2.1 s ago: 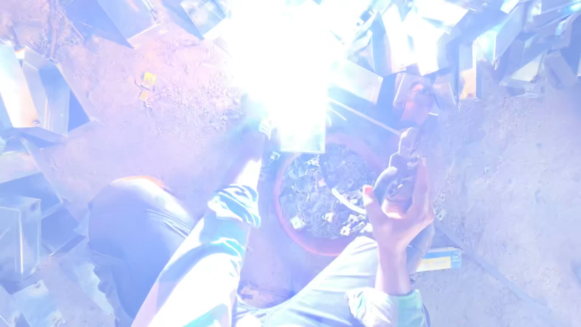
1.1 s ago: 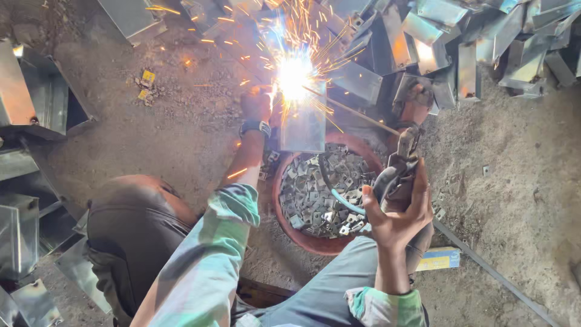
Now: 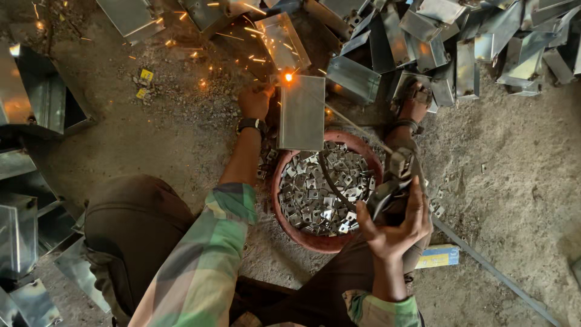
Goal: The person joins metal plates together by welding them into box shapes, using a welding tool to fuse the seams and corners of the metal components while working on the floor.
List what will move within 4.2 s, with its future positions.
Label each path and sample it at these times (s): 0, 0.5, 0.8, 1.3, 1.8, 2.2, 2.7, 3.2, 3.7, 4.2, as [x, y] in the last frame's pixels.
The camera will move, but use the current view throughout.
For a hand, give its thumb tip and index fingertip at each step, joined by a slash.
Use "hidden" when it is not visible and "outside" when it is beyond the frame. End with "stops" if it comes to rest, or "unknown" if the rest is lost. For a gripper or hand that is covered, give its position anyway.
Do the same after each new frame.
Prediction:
welding electrode holder with rod: [392, 182] [375, 185] [373, 183] [374, 180] [376, 170] [376, 170] [441, 129] [483, 140] [496, 137] [414, 143]
small metal tab with hole: [275, 81] hidden hidden hidden [275, 85] [275, 85] [275, 85] [301, 114] [327, 143] [322, 136]
left hand: [273, 84]/[269, 89] [217, 60]/[208, 57] [211, 60]/[205, 56] [211, 62]/[204, 57] [215, 70]/[210, 66] [217, 70]/[212, 65] [315, 137]/[319, 132] [310, 170]/[323, 142] [304, 89]/[288, 65] [286, 203]/[283, 200]
right hand: [366, 203]/[417, 178] [351, 201]/[399, 173] [350, 201]/[394, 174] [352, 196]/[400, 174] [349, 186]/[399, 161] [350, 188]/[400, 162] [401, 150]/[464, 130] [429, 150]/[510, 134] [446, 166]/[537, 135] [374, 167]/[439, 137]

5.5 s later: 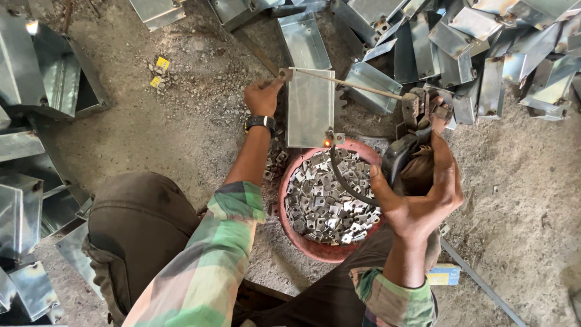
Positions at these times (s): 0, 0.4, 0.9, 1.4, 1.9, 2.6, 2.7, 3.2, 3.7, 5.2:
welding electrode holder with rod: [410, 136] [404, 136] [403, 137] [400, 138] [399, 138] [393, 148] [392, 145] [391, 144] [388, 143] [549, 202]
sheet metal box: [310, 108] [310, 108] [310, 108] [310, 108] [310, 108] [310, 108] [310, 108] [310, 108] [310, 108] outside
left hand: [279, 78]/[275, 83] [278, 78]/[273, 80] [280, 78]/[276, 82] [273, 85]/[276, 80] [279, 82]/[277, 80] [247, 67]/[239, 68] [227, 62]/[217, 58] [212, 61]/[201, 55] [214, 66]/[207, 58] outside
right hand: [380, 166]/[431, 137] [376, 166]/[426, 133] [376, 167]/[426, 133] [377, 168]/[425, 136] [377, 168]/[423, 137] [371, 177]/[417, 141] [370, 178]/[417, 141] [368, 177]/[418, 140] [365, 175]/[412, 138] [523, 194]/outside

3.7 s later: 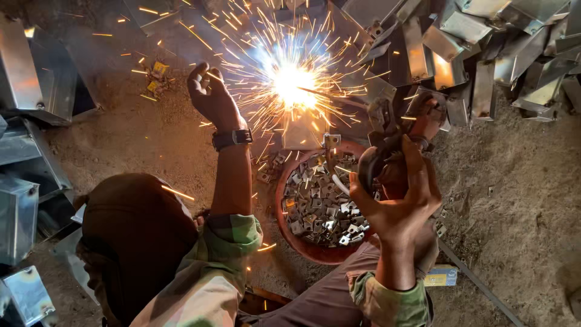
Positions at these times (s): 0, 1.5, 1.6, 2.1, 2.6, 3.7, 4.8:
welding electrode holder with rod: [381, 144] [538, 199] [523, 185] hidden hidden hidden hidden
sheet metal box: [306, 112] outside outside stops
sheet metal box: hidden hidden hidden outside outside outside [187, 224]
sheet metal box: hidden hidden hidden hidden [47, 117] [192, 155] [252, 184]
left hand: [210, 71]/[204, 63] outside [174, 24]/[169, 31] [137, 205]/[108, 192] [87, 141]/[74, 133] [227, 192]/[226, 184] [215, 189]/[188, 158]
right hand: [360, 175]/[404, 138] [512, 191]/[573, 198] [492, 184]/[557, 182] [343, 158]/[342, 125] [335, 160]/[323, 141] [338, 161]/[326, 152] [343, 153]/[330, 149]

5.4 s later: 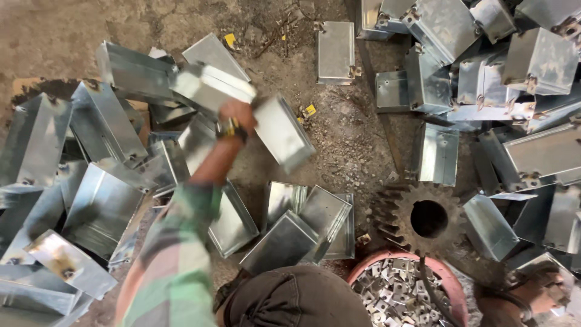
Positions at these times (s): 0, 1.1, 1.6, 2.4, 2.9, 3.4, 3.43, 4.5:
sheet metal box: [216, 58] [227, 38] [457, 156] [460, 248] stops
sheet metal box: [284, 134] [342, 160] stops
sheet metal box: [213, 91] [329, 177] stops
small metal tab with hole: hidden hidden hidden hidden hidden [402, 215] [409, 210] [431, 196]
left hand: [253, 121]/[243, 116] [260, 66]/[218, 55] [433, 185]/[434, 115] [377, 274]/[378, 267] [378, 312]/[378, 308] [397, 212]/[398, 202] [403, 209]/[406, 199] [429, 197]/[419, 196]
right hand: [447, 272]/[430, 259] [449, 288]/[445, 271] outside outside outside outside outside outside

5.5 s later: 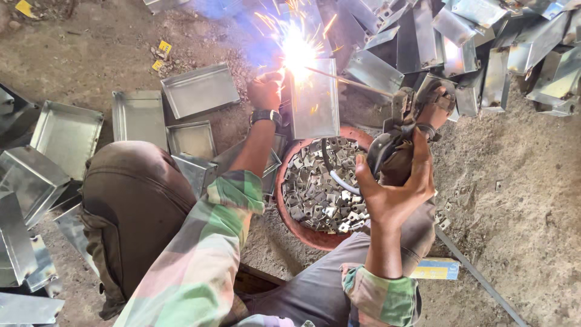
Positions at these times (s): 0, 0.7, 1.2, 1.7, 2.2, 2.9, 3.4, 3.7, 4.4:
welding electrode holder with rod: [392, 134] [394, 135] [389, 145] [376, 146] [381, 144] [486, 171] [546, 215] [545, 213] [465, 160]
sheet metal box: [314, 98] [314, 98] [314, 98] [314, 98] [314, 98] [316, 91] [328, 97] [320, 101] [313, 96]
small metal tab with hole: hidden [288, 70] [284, 68] hidden hidden hidden hidden [343, 129] [341, 124]
left hand: [280, 73]/[280, 74] [281, 76]/[278, 80] [281, 71]/[277, 80] [235, 60]/[228, 57] [236, 57]/[228, 52] [357, 120]/[359, 109] [341, 112]/[331, 76] [320, 81]/[305, 57] [294, 167]/[286, 169]
right hand: [365, 158]/[418, 130] [368, 157]/[418, 128] [360, 165]/[415, 142] [352, 171]/[398, 143] [354, 170]/[402, 142] [442, 173]/[505, 174] [511, 207]/[570, 223] [504, 205]/[566, 218] [423, 175]/[481, 169]

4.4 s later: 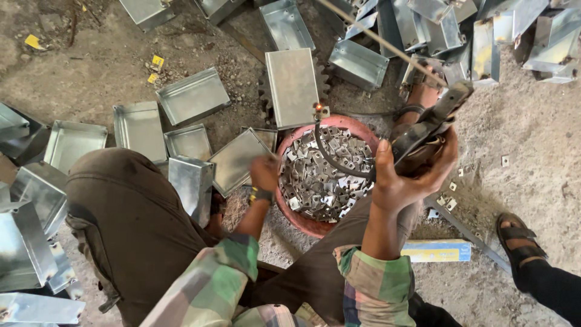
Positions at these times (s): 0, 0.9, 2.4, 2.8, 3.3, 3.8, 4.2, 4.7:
welding electrode holder with rod: [428, 125] [357, 105] [346, 98] [346, 95] [326, 105] [326, 107] [327, 107] [334, 106]
left hand: [285, 161]/[278, 164] [262, 68]/[261, 73] [259, 75]/[257, 73] [258, 71]/[254, 75] [219, 67]/[216, 68] [208, 74]/[202, 71] [215, 78]/[210, 74] [226, 89]/[223, 87]
right hand: [389, 146]/[446, 132] [333, 134]/[380, 100] [323, 128]/[363, 91] [323, 120]/[367, 88] [310, 134]/[344, 95] [307, 134]/[345, 96] [313, 132]/[346, 95] [317, 126]/[357, 94]

